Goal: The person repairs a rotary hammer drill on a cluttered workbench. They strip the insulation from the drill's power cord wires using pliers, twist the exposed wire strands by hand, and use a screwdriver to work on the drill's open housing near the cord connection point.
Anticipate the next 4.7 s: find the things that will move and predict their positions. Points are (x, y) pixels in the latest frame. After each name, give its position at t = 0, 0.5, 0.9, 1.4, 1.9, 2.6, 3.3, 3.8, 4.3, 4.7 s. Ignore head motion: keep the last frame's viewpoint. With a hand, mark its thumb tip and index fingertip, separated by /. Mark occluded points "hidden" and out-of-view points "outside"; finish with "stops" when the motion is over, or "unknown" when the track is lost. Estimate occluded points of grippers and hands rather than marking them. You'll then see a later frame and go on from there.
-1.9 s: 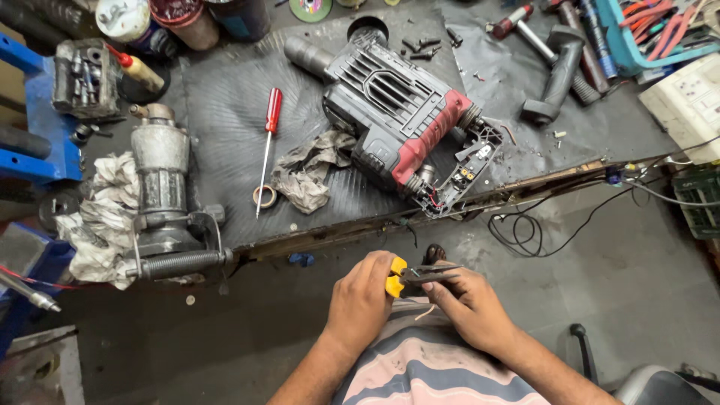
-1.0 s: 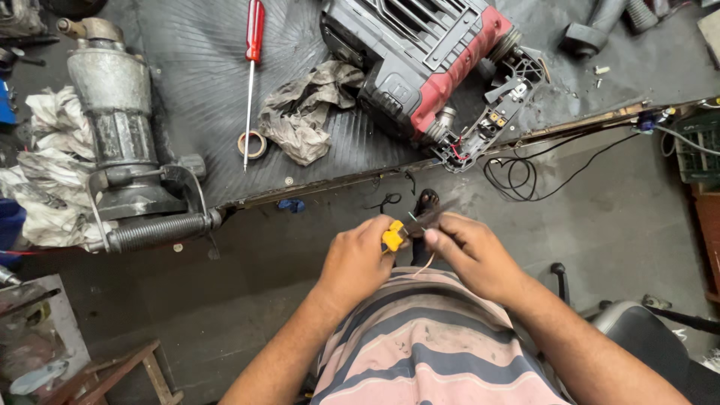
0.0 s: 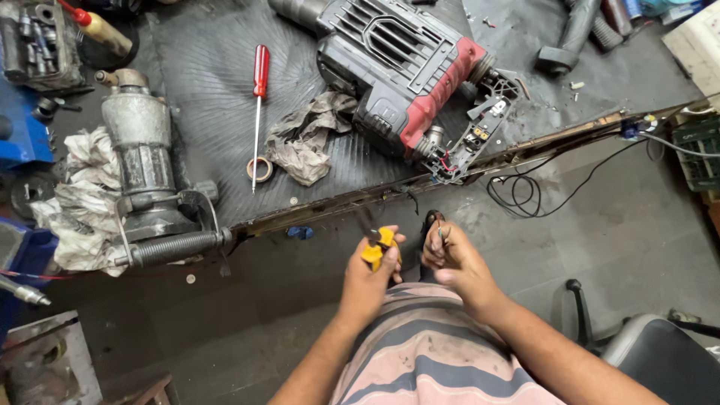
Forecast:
yellow-handled long-nose pliers: (378, 244) (403, 251) (409, 262) (407, 257) (332, 178) (297, 125) stops
power cord with stripped wire ends: (439, 239) (440, 254) (438, 266) (429, 252) (450, 231) (443, 244) (457, 262) (485, 238) (536, 211) (528, 188)
left hand: (395, 250)/(395, 234) (409, 259)/(400, 222) (403, 266)/(409, 244) (403, 274)/(406, 260) (357, 181)/(350, 171) (443, 244)/(450, 244) (478, 266)/(475, 263) (497, 242)/(496, 238) (557, 210)/(559, 197) (544, 190)/(536, 184)
right hand: (432, 274)/(440, 259) (443, 265)/(441, 272) (431, 272)/(422, 269) (400, 280)/(442, 266) (445, 230)/(444, 245) (469, 253)/(472, 239) (495, 267)/(497, 262) (532, 243)/(534, 224) (560, 209)/(549, 220) (573, 180)/(580, 164)

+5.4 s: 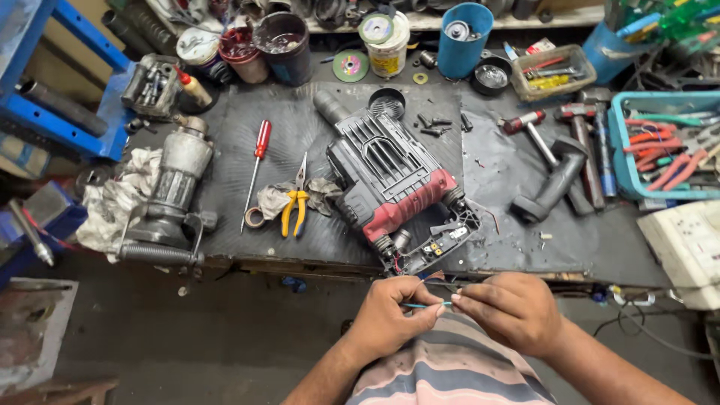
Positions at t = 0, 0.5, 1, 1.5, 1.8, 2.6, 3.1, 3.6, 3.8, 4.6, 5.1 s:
power cord with stripped wire ends: (421, 305) (399, 301) (439, 325) (459, 293) (462, 300) (453, 299) (430, 285) (420, 288) (418, 291) (502, 278) (526, 279)
small metal wire terminal: hidden hidden hidden hidden hidden hidden (494, 157) (471, 150) (468, 151) (526, 272) (548, 277)
left hand: (438, 312)/(433, 306) (416, 309)/(412, 307) (455, 338)/(451, 330) (474, 303)/(471, 302) (478, 307)/(475, 305) (471, 298)/(467, 297) (439, 277)/(441, 276) (425, 278)/(428, 274) (423, 284)/(425, 281) (506, 285)/(508, 278) (529, 286)/(530, 276)
right hand: (463, 307)/(460, 296) (442, 332)/(446, 304) (450, 349)/(457, 340) (499, 308)/(505, 296) (498, 310)/(499, 308) (494, 298)/(494, 297) (481, 146)/(483, 142) (460, 149)/(460, 142) (458, 149)/(460, 146) (537, 272)/(524, 265) (555, 278)/(548, 269)

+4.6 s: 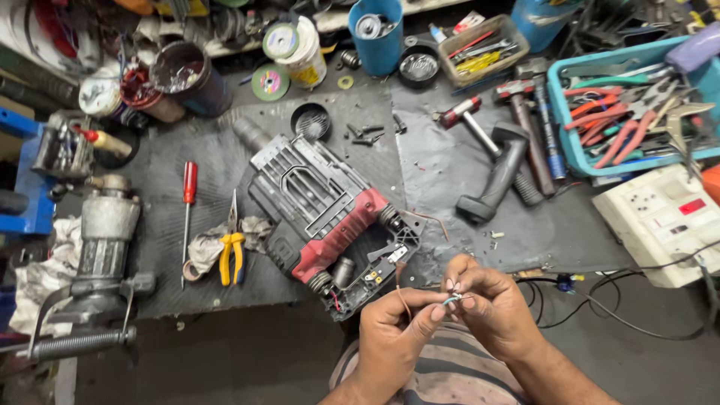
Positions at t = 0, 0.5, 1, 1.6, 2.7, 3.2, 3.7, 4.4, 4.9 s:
power cord with stripped wire ends: (433, 306) (459, 303) (454, 292) (440, 286) (453, 330) (449, 333) (443, 309) (433, 316) (430, 332)
small metal wire terminal: (457, 296) (481, 297) (470, 286) (457, 277) hidden hidden (446, 294) (439, 310) (443, 327)
left hand: (439, 312)/(444, 301) (464, 308)/(466, 295) (461, 293)/(465, 288) (453, 289)/(452, 291) (453, 331)/(497, 312) (448, 334)/(442, 320) (435, 317)/(441, 305) (426, 328)/(435, 318) (440, 335)/(435, 329)
right hand: (464, 298)/(453, 289) (484, 301)/(479, 290) (475, 291)/(473, 281) (466, 284)/(460, 272) (467, 324)/(458, 317) (453, 325)/(447, 319) (446, 295)/(436, 292) (438, 305)/(432, 302) (441, 327)/(443, 322)

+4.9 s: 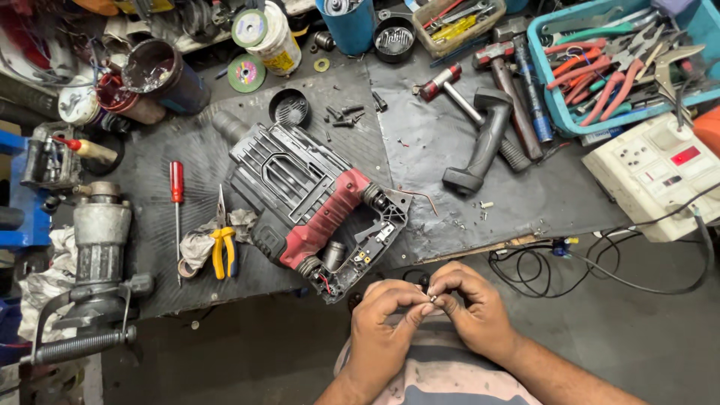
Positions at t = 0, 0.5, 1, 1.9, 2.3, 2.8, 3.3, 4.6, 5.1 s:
power cord with stripped wire ends: (421, 305) (424, 298) (431, 302) (427, 316) (421, 311) (416, 307) (421, 310) (440, 303) (443, 302)
small metal wire terminal: (433, 299) (436, 292) (443, 297) (441, 311) (434, 306) (427, 302) (432, 306) (448, 300) (452, 300)
left hand: (430, 307)/(423, 301) (430, 304)/(427, 294) (437, 308)/(433, 300) (429, 324)/(428, 313) (427, 317)/(422, 307) (415, 308)/(413, 301) (421, 319)/(418, 307) (441, 308)/(441, 296) (447, 305)/(447, 297)
right hand: (432, 300)/(434, 294) (435, 294)/(438, 286) (444, 300)/(451, 290) (442, 314)/(449, 304) (436, 313)/(444, 301) (432, 310)/(440, 300) (436, 311)/(441, 301) (459, 308)/(460, 296) (455, 303)/(461, 298)

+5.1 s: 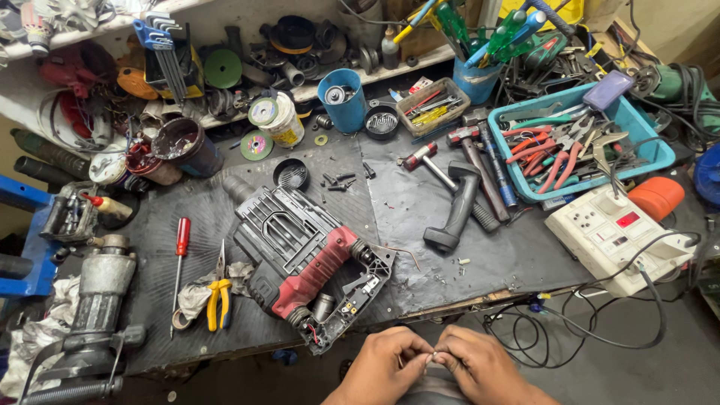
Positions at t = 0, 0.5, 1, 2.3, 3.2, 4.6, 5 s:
power cord with stripped wire ends: (425, 358) (428, 363) (416, 347) (390, 330) (370, 326) (368, 372) (359, 373)
small metal wire terminal: (433, 356) (434, 361) (426, 342) hidden (381, 322) (377, 361) (368, 368)
left hand: (428, 360)/(428, 352) (425, 365)/(425, 355) (424, 347)/(423, 347) (392, 329)/(391, 322) (375, 325)/(376, 321) (372, 373)/(367, 366) (367, 389)/(342, 345)
right hand: (437, 360)/(443, 355) (438, 350)/(446, 374) (434, 356)/(426, 335) (426, 298)/(428, 293) (474, 260)/(478, 257) (383, 381)/(378, 359) (384, 377)/(369, 358)

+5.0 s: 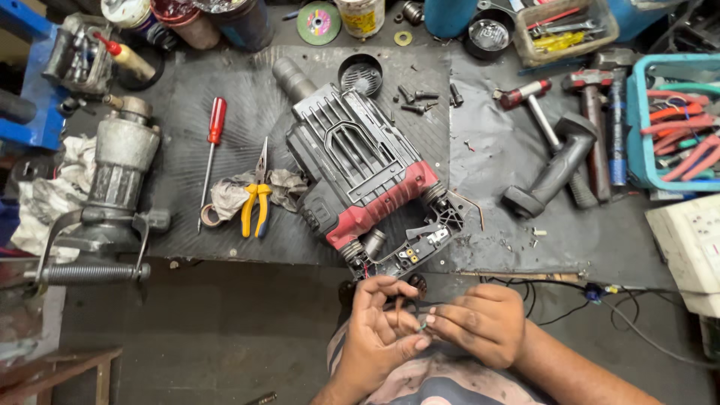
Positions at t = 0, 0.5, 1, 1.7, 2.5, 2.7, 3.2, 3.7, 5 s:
power cord with stripped wire ends: (415, 323) (389, 279) (411, 272) (404, 266) (403, 269) (404, 266) (407, 266) (405, 261) (411, 261)
small metal wire terminal: (426, 321) (414, 269) (422, 258) (420, 260) hidden hidden hidden hidden hidden
left hand: (420, 340)/(395, 287) (384, 290)/(378, 281) (408, 290)/(397, 284) (405, 275)/(395, 272) (402, 278)/(398, 272) (404, 277)/(397, 271) (407, 279)/(399, 274) (408, 275)/(400, 270) (408, 271)/(405, 266)
right hand: (444, 335)/(436, 315) (417, 276)/(422, 267) (435, 278)/(427, 264) (421, 270)/(426, 262) (428, 279)/(418, 263) (429, 275)/(418, 259) (423, 277)/(421, 261) (426, 274)/(419, 257) (423, 289)/(418, 251)

